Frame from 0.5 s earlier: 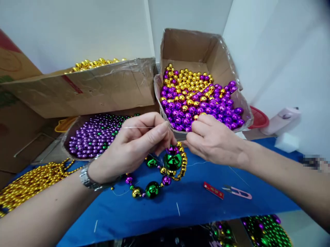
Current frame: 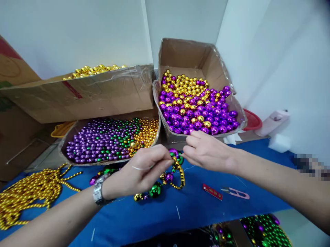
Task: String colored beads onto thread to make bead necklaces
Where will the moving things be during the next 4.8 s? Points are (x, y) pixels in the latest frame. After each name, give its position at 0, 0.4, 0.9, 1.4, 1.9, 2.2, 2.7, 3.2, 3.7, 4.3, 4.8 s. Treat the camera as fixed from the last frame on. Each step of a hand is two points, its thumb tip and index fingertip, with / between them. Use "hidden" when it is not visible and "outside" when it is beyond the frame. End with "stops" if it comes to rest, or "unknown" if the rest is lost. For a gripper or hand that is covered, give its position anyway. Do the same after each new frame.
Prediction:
purple, green and gold bead necklace: (150, 180) (145, 174) (148, 175) (151, 178) (151, 179) (149, 180) (148, 180) (148, 177) stops
left hand: (172, 166)/(176, 170) (184, 175)/(188, 182) (175, 154)/(176, 162) (176, 156)/(172, 164) (181, 166)/(181, 173) (177, 172)/(178, 178) (165, 166)/(165, 175) (165, 168)/(167, 167) (164, 168)/(166, 173) (163, 166)/(163, 171) (155, 160)/(155, 165)
right hand: (183, 156)/(193, 161) (186, 168)/(190, 179) (183, 167)/(183, 150) (178, 167)/(179, 151) (187, 172)/(183, 169) (184, 164)/(182, 166) (177, 162)/(177, 166) (172, 161)/(171, 166) (170, 164)/(168, 167) (175, 163)/(173, 168) (190, 155)/(188, 163)

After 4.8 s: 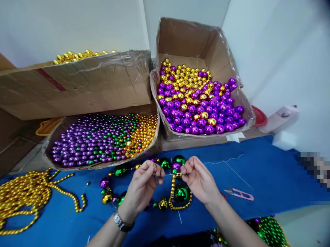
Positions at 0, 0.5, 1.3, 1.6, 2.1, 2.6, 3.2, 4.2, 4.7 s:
purple, green and gold bead necklace: (147, 184) (148, 185) (150, 184) (150, 183) (150, 183) (150, 184) (150, 184) (152, 184) (167, 184)
left hand: (154, 166)/(154, 173) (156, 169)/(161, 172) (165, 167)/(166, 171) (165, 167)/(166, 171) (166, 169)/(165, 173) (163, 170)/(162, 174) (161, 171)/(156, 180) (189, 174)/(194, 170) (202, 179)/(208, 174)
right hand: (194, 159)/(192, 167) (188, 170)/(185, 175) (173, 169)/(169, 168) (171, 176)/(167, 173) (170, 173)/(166, 175) (188, 168)/(183, 173) (188, 168)/(192, 177) (196, 156)/(195, 163) (222, 144)/(217, 150)

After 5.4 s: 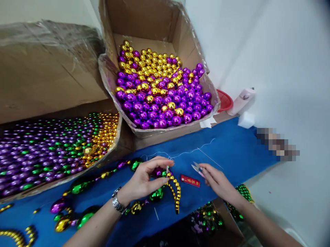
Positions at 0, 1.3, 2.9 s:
red lighter: (190, 181) (190, 181) (177, 163)
left hand: (168, 180)/(173, 165) (165, 178)/(170, 156) (167, 181)/(170, 152)
right hand: (204, 171)/(196, 169) (199, 167)/(196, 163) (170, 166)/(176, 168)

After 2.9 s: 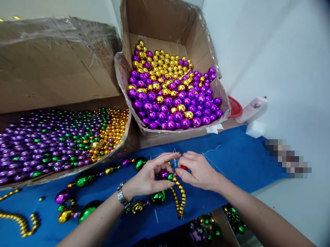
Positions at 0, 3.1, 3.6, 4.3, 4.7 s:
red lighter: (184, 167) (199, 185) stops
long gold bead strand: (15, 218) (15, 218) (15, 218) outside hidden
long white thread: (192, 158) (192, 158) (192, 158) (148, 196) (147, 199)
short white thread offcut: (175, 159) (158, 236) outside outside outside
left hand: (173, 184)/(178, 155) outside/(164, 235) outside (89, 229)/(98, 223) (103, 208)/(109, 211)
right hand: (177, 169)/(182, 172) (275, 243)/(268, 237) (144, 231)/(135, 220) (135, 197)/(135, 202) (129, 196)/(128, 196)

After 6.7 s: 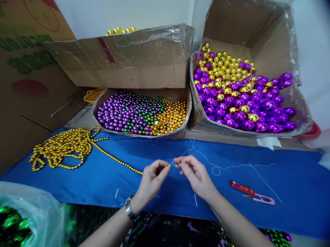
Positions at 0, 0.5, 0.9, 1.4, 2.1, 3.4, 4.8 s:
long gold bead strand: (65, 147) (59, 150) (57, 149) (53, 150) (52, 151) (64, 153) (63, 153)
left hand: (171, 167)/(170, 170) (169, 167)/(168, 172) (169, 170)/(169, 176) (167, 168)/(167, 172) (166, 168)/(165, 175) (98, 155)/(94, 142) (103, 161)/(101, 158)
right hand: (183, 165)/(177, 166) (171, 174)/(167, 174) (173, 169)/(172, 171) (172, 172)/(167, 168) (180, 156)/(177, 160) unknown

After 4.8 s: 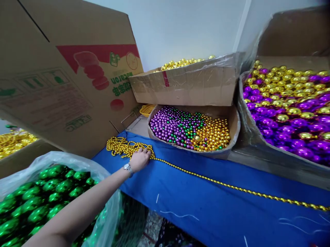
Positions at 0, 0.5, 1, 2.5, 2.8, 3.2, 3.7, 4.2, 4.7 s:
long gold bead strand: (131, 149) (110, 137) (132, 151) (141, 154) (146, 155) (140, 153) (131, 152) (131, 151) (143, 153)
long white thread: hidden hidden outside (315, 221) (291, 208) (289, 208) (285, 210) (285, 209) (289, 209)
left hand: (151, 161)/(150, 159) (84, 111)/(77, 113) (188, 153)/(188, 148) (197, 163)/(196, 165) (180, 173)/(179, 177) unknown

